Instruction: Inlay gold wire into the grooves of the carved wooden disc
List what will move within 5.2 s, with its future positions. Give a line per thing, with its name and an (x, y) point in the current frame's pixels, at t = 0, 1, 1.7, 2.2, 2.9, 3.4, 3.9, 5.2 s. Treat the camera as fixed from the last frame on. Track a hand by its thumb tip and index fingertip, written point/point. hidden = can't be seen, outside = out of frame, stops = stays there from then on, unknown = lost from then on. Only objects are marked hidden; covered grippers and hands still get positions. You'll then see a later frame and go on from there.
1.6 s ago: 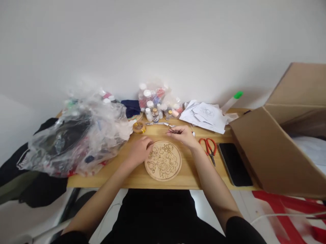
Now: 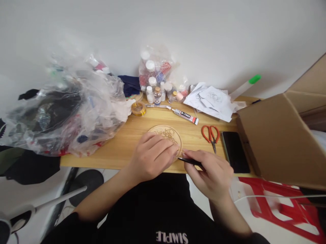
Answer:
black tweezers: (191, 161) (197, 163) (201, 153) (203, 149) (195, 161) (196, 151) (197, 154) (196, 159)
short piece of gold wire: (181, 151) (185, 148) (189, 145) (197, 151) (186, 172) (179, 148) (191, 146) (194, 156)
left hand: (176, 152)/(180, 150) (181, 151)/(188, 149) (184, 147)/(189, 143) (193, 144)/(193, 147) (188, 159)/(186, 163) (175, 144)/(174, 149) (190, 142)/(186, 149) (197, 157)/(191, 162)
right hand: (189, 157)/(184, 156) (194, 157)/(187, 154) (189, 149)/(191, 138) (194, 149)/(196, 140) (184, 160)/(186, 146) (188, 150)/(182, 145) (199, 152)/(190, 162) (198, 157)/(194, 168)

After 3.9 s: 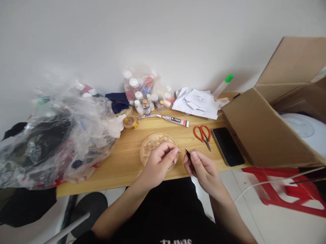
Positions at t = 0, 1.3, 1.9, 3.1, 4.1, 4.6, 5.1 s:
black tweezers: (190, 157) (189, 162) (190, 165) (190, 167) stops
short piece of gold wire: (181, 151) (186, 160) (187, 160) (187, 168) (189, 168) (189, 169) (187, 167)
left hand: (180, 148)/(178, 155) (188, 161)/(185, 166) (186, 165)/(187, 170) (188, 169)/(187, 177) (188, 172)/(187, 179) (188, 172)/(186, 177) (187, 168)/(186, 175)
right hand: (190, 155)/(185, 166) (190, 160)/(189, 172) (191, 160)/(190, 174) (191, 165)/(193, 179) (193, 165)/(196, 179) (193, 165)/(194, 181) (190, 165)/(192, 180)

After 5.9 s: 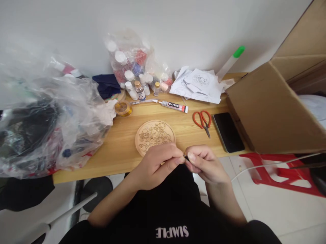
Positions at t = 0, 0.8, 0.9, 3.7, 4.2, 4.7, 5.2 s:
black tweezers: (187, 158) (194, 162) (194, 162) (144, 156) (161, 147) (171, 149) (170, 162)
short piece of gold wire: (184, 157) (189, 162) (189, 162) hidden (160, 138) (158, 144) (160, 153)
left hand: (182, 158)/(184, 168) (184, 166)/(186, 173) (183, 165)/(186, 172) (146, 142)/(145, 139) (162, 139)/(161, 133) (155, 141)/(159, 143) (159, 150)/(160, 148)
right hand: (189, 154)/(191, 171) (194, 156)/(197, 174) (194, 156)/(196, 173) unknown

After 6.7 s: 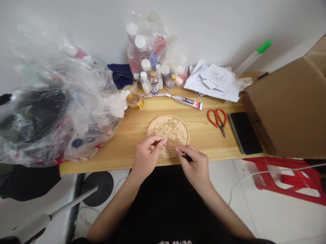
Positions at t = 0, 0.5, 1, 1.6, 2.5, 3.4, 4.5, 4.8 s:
round carved wooden disc: (168, 136) (168, 136) (169, 133) (174, 128) stops
black tweezers: (187, 157) (192, 152) (194, 150) (182, 144) (179, 139) (178, 139) (184, 129) (186, 128)
short piece of gold wire: (172, 146) (177, 140) (181, 136) (174, 136) (170, 131) stops
left hand: (166, 141)/(167, 142) (161, 148)/(155, 125) (157, 156)/(157, 142) (162, 152)/(162, 142) (154, 138)/(159, 135) (154, 139)/(161, 136) stops
right hand: (178, 151)/(173, 149) (183, 147)/(180, 143) (187, 143)/(185, 141) (177, 139)/(176, 136) (174, 135)/(173, 132) (174, 135)/(172, 132) (178, 133)/(178, 128) (189, 115)/(187, 136)

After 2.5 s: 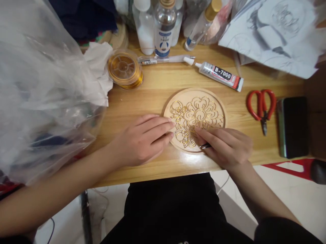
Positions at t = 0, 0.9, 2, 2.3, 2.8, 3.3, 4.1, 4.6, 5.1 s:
black tweezers: (206, 146) (205, 146) (228, 138) (253, 150) (228, 137) (237, 133) (215, 129) (204, 126) (248, 133)
left hand: (165, 142)/(173, 138) (165, 143)/(176, 139) (163, 145)/(176, 139) (164, 146)/(175, 140) (164, 146)/(176, 139) (164, 146)/(176, 140) (162, 133)/(169, 133) (162, 136)/(171, 135) (165, 149)/(175, 142)
right hand: (195, 135)/(197, 132) (195, 136)/(195, 133) (213, 143)/(215, 134) (278, 124)/(249, 163) (208, 140)/(207, 132) (230, 144)/(221, 120) (200, 132)/(199, 131) (196, 131)/(191, 128) (239, 130)/(210, 124)

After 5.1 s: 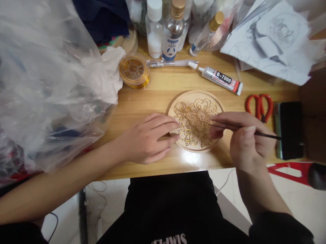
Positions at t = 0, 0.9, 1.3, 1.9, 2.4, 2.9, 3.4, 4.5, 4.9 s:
black tweezers: (246, 130) (232, 142) (232, 142) (219, 140) (211, 137) (214, 138) (213, 139) (206, 139) (205, 139)
short piece of gold wire: (190, 129) (192, 130) (192, 131) (187, 132) (183, 132) (185, 132) (185, 132) (182, 132) (181, 132)
left hand: (168, 146)/(178, 140) (171, 149)/(177, 138) (171, 149)/(178, 137) (173, 151)/(179, 137) (172, 151)/(179, 137) (171, 148)/(177, 134) (171, 148)/(177, 135) stops
right hand: (238, 127)/(211, 122) (202, 138)/(199, 134) (201, 138)/(199, 134) (196, 141)/(194, 135) (193, 138)/(188, 133) (193, 139)/(190, 136) (193, 140)/(189, 136) (187, 137)/(186, 135) (187, 138)/(185, 134)

